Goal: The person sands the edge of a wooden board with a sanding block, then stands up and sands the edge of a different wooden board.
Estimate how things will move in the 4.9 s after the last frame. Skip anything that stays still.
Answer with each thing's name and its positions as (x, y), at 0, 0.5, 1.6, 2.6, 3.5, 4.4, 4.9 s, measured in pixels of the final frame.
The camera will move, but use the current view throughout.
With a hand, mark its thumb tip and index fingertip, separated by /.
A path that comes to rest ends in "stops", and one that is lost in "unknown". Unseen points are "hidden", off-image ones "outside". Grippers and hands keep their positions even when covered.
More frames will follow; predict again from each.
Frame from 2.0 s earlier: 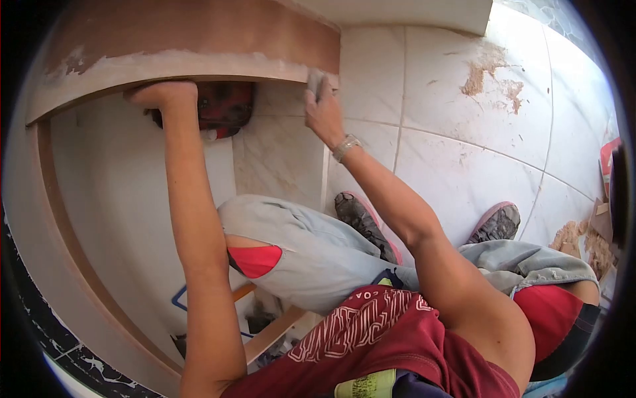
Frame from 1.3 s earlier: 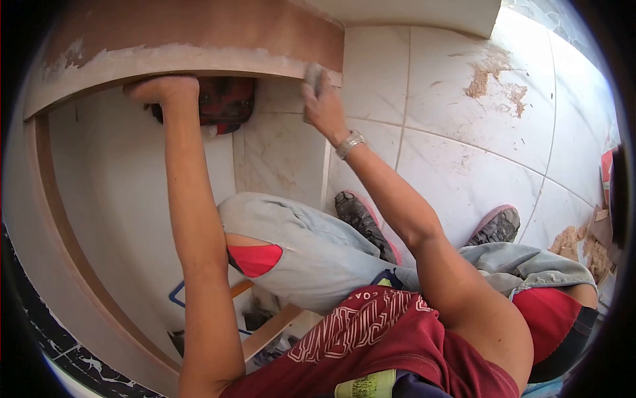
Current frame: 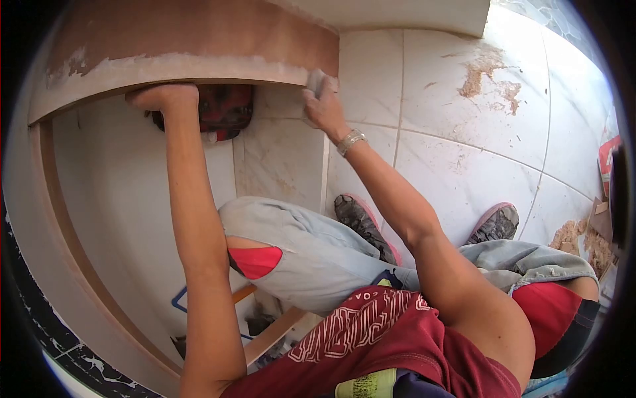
gray sanding block: (316, 83) (325, 87) (304, 81) (262, 74) (335, 95) stops
right hand: (302, 91)/(323, 77) (315, 92)/(330, 78) (293, 97)/(315, 68) (258, 98)/(279, 54) (331, 109)/(343, 84) stops

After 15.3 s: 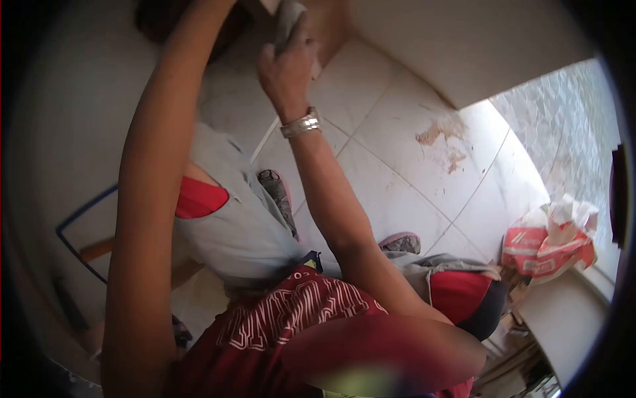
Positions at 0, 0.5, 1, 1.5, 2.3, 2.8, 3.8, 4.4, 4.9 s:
gray sanding block: (289, 22) (298, 44) (312, 62) (319, 72) (321, 74) (306, 57) (308, 53) (155, 242) (125, 283)
right hand: (271, 51)/(312, 18) (286, 56)/(314, 47) (300, 69)/(328, 60) (308, 72)/(330, 63) (312, 75)/(330, 67) (295, 59)/(322, 46) (329, 41)/(307, 29) (169, 299)/(126, 199) (131, 290)/(116, 274)

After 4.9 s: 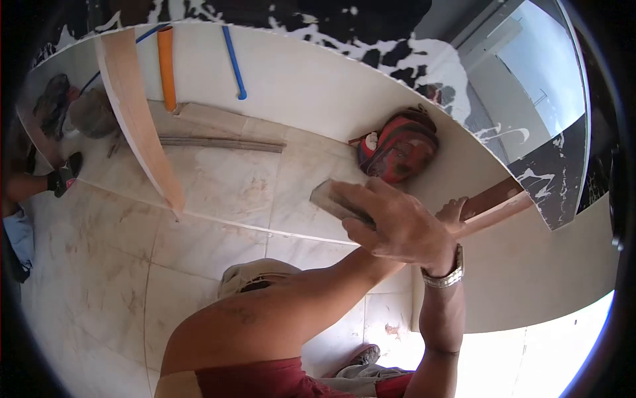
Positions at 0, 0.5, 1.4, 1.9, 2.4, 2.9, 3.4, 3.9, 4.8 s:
gray sanding block: (343, 205) (388, 213) (460, 297) (411, 291) (374, 270) (375, 272) (378, 276) (373, 278) (370, 279)
left hand: (481, 227)/(480, 205) (470, 219)/(466, 197) (474, 212)/(465, 199) (350, 257)/(342, 253) (155, 201)/(155, 201) (160, 210)/(159, 199) (166, 208)/(162, 190) (178, 213)/(155, 198) (185, 217)/(166, 208)
right hand: (357, 225)/(345, 187) (396, 222)/(385, 196) (464, 299)/(459, 286) (421, 302)/(408, 277) (373, 272)/(365, 260) (373, 273)/(365, 262) (376, 277)/(370, 265) (372, 279)/(365, 267) (369, 281)/(362, 269)

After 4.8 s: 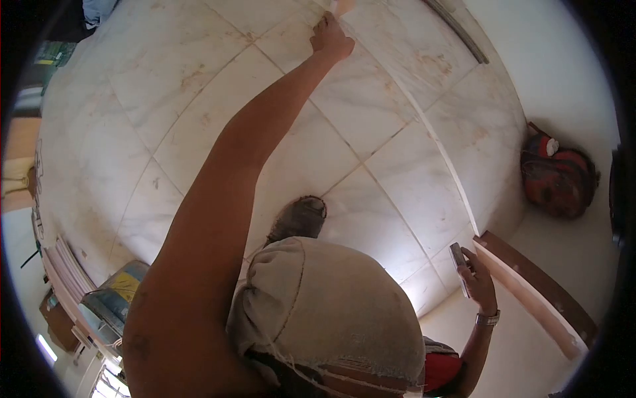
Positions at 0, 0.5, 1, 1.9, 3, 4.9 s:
left hand: (344, 37)/(326, 14) (327, 22)/(326, 2) (336, 26)/(334, 6) (342, 9)/outside (336, 4)/(336, 2) outside

